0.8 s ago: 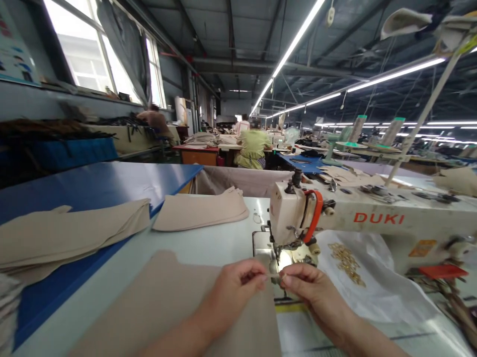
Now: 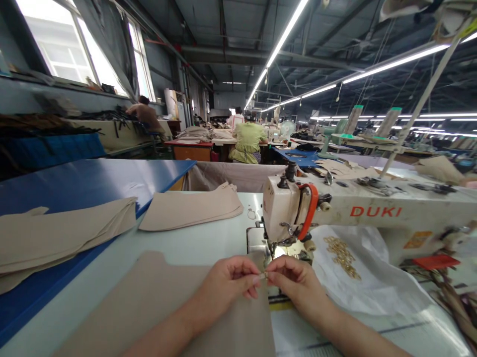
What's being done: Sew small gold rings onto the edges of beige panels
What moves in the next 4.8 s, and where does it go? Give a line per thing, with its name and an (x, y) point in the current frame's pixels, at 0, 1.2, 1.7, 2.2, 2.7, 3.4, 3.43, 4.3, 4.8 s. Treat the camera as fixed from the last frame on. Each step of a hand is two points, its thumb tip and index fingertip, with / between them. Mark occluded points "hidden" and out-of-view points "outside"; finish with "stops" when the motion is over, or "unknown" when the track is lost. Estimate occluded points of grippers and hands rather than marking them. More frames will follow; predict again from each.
beige fabric panel: (175, 315) (175, 315) (175, 315) (175, 315) (175, 315) (175, 315) (175, 315) (181, 338) (181, 338)
small gold ring: (265, 275) (259, 289) (263, 284) (263, 283) (263, 279) (265, 280) (265, 279) (266, 276) (268, 274)
small beige fabric loop: (261, 276) (256, 287) (260, 285) (262, 282) (259, 280) (263, 281) (262, 279) (264, 276) (267, 274)
left hand: (264, 281)/(259, 279) (251, 292)/(252, 289) (255, 288)/(251, 284) (261, 286)/(257, 280) (259, 280)/(257, 279) (260, 280)/(262, 280) (258, 278)/(261, 273) (260, 280)/(263, 283) (263, 278)/(266, 287)
right hand: (267, 275)/(268, 275) (262, 298)/(264, 292) (270, 286)/(267, 292) (269, 289)/(267, 293) (265, 285)/(265, 292) (271, 284)/(270, 291) (272, 284)/(271, 290) (262, 280)/(267, 285) (273, 274)/(270, 285)

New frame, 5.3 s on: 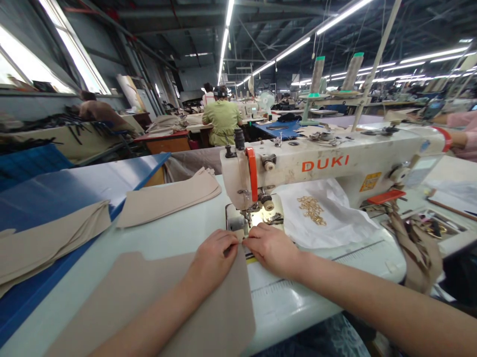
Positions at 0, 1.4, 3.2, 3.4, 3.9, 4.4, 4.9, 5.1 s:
beige fabric panel: (160, 301) (169, 281) (167, 258) (167, 258) (167, 269) (169, 286) (184, 259) (186, 255)
right hand: (249, 247)/(248, 250) (242, 273)/(247, 272) (239, 255)/(238, 257) (237, 258)/(238, 257) (234, 264)/(238, 260) (242, 265)/(244, 260) (250, 246)/(253, 243) (250, 242)/(252, 239)

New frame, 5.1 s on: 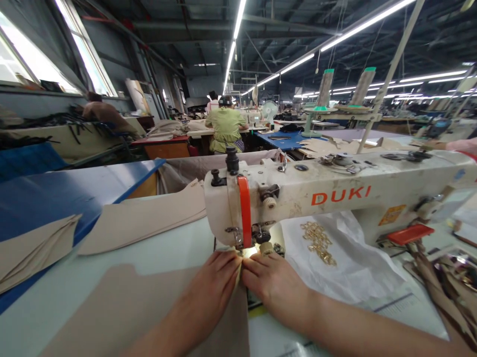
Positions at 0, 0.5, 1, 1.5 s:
beige fabric panel: (153, 313) (154, 317) (151, 323) (152, 322)
left hand: (236, 270)/(246, 268) (236, 269)/(246, 265) (234, 271)/(244, 264) (231, 279)/(244, 267)
right hand: (243, 287)/(245, 283) (244, 285)/(246, 282) (244, 290)/(246, 288) (243, 297)/(248, 295)

